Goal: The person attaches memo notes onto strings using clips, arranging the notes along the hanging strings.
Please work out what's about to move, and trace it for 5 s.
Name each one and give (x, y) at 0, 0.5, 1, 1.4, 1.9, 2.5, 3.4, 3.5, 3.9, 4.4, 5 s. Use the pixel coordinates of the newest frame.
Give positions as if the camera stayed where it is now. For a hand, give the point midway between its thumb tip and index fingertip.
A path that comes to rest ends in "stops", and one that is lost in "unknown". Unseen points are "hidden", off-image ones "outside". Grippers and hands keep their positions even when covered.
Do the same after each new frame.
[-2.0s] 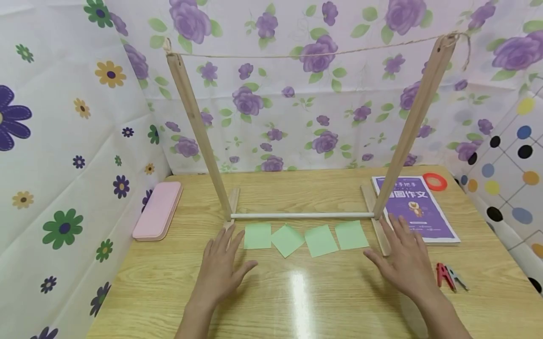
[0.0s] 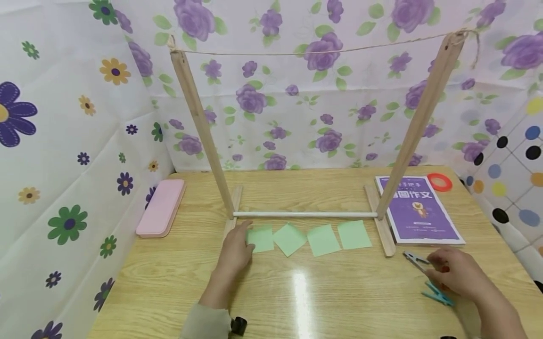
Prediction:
green memo note: (261, 238) (258, 235) (251, 228) (244, 225) (245, 219) (242, 206) (238, 186) (237, 184) (231, 171) (229, 159) (224, 139)
gray clothes clip: (415, 261) (415, 262) (414, 259) (422, 249) (422, 233) (391, 214) (368, 184) (364, 180) (347, 166) (314, 141) (274, 92)
left hand: (250, 232) (248, 234) (243, 228) (237, 226) (233, 217) (235, 209) (228, 193) (227, 191) (223, 179) (220, 167) (215, 150)
right hand: (417, 265) (410, 267) (407, 263) (416, 253) (422, 231) (395, 212) (370, 183) (367, 179) (350, 161) (319, 133) (282, 80)

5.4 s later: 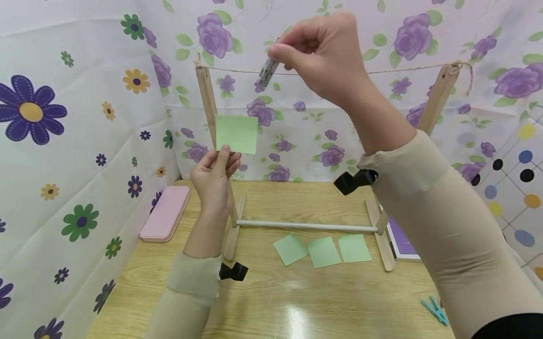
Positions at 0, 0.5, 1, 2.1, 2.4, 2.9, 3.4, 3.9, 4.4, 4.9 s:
green memo note: (237, 135) (236, 121) (233, 117) (229, 107) (227, 103) (227, 102) (228, 102) (229, 102) (233, 106) (232, 107)
gray clothes clip: (268, 70) (238, 64) (236, 66) (229, 69) (226, 72) (226, 76) stops
left hand: (226, 145) (224, 133) (222, 131) (218, 122) (217, 118) (217, 118) (218, 118) (218, 119) (222, 121) (227, 126)
right hand: (269, 56) (233, 47) (230, 51) (222, 55) (218, 58) (219, 63) (219, 66) (217, 56) (241, 61) (288, 118)

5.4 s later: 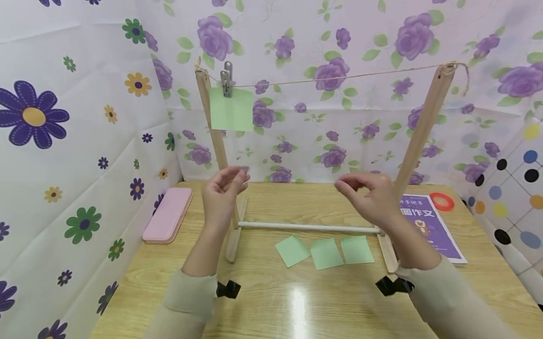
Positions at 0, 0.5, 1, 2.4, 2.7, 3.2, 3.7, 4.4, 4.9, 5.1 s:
green memo note: (292, 250) (292, 250) (292, 250) (292, 257) (292, 261) (291, 262) (286, 256) stops
red clothes clip: hidden hidden (449, 301) (449, 301) (450, 302) (448, 294) (447, 292) (440, 285) (441, 271) (435, 266)
left hand: (241, 170) (260, 214) (274, 241) (284, 248) (283, 251) (282, 257) (278, 257) stops
right hand: (332, 183) (383, 211) (408, 238) (437, 278) (439, 281) (442, 291) (445, 297) (430, 283) (431, 270) (431, 264)

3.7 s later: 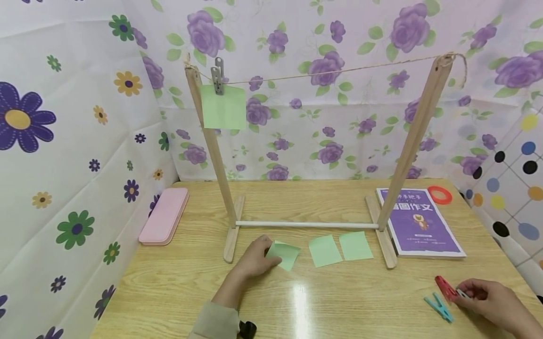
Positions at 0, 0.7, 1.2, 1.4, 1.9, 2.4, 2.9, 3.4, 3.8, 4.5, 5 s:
green memo note: (284, 255) (282, 254) (281, 253) (281, 253) (281, 253) (280, 250) (275, 224) (281, 201) (282, 182) (287, 149) (287, 136)
red clothes clip: (445, 287) (439, 280) (439, 266) (433, 261) (425, 255) (423, 245) (407, 228) (393, 213) (381, 185) (350, 128) (319, 75)
left hand: (276, 255) (274, 254) (276, 253) (275, 253) (274, 253) (273, 250) (271, 226) (273, 207) (274, 191) (278, 163) (278, 151)
right hand: (444, 291) (429, 278) (429, 265) (429, 259) (422, 257) (420, 242) (408, 225) (394, 207) (384, 183) (353, 122) (326, 64)

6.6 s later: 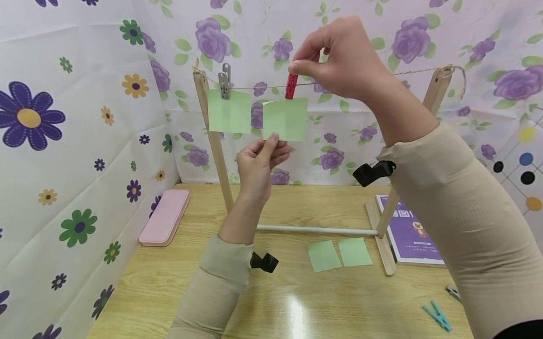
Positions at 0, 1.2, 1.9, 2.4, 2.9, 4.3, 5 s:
red clothes clip: (291, 86) (289, 91) (286, 84) (286, 92) (285, 96) stops
left hand: (276, 139) (276, 136) (276, 136) (278, 135) (278, 135) (278, 145) (308, 222)
right hand: (288, 70) (284, 77) (281, 75) (281, 74) (299, 66) (373, 224) (411, 279)

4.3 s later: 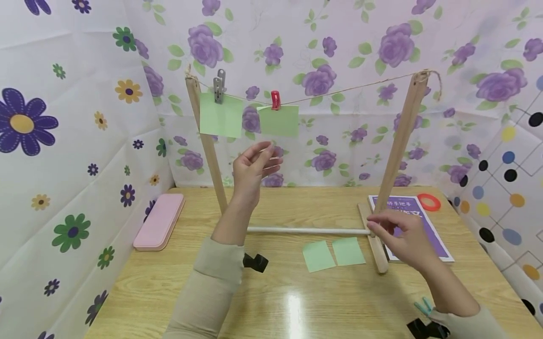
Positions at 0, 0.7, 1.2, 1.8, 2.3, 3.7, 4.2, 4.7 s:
green memo note: (318, 256) (318, 256) (320, 254) (311, 260) (306, 268) (298, 237) (302, 212) (309, 185)
teal clothes clip: (424, 306) (424, 306) (424, 306) (426, 304) (425, 302) (398, 247) (393, 218) (385, 178)
left hand: (270, 147) (301, 222) (316, 271) (303, 261) (297, 267) (291, 237) (294, 216) (300, 202)
right hand: (363, 223) (402, 276) (405, 294) (413, 305) (409, 303) (393, 249) (387, 222) (378, 181)

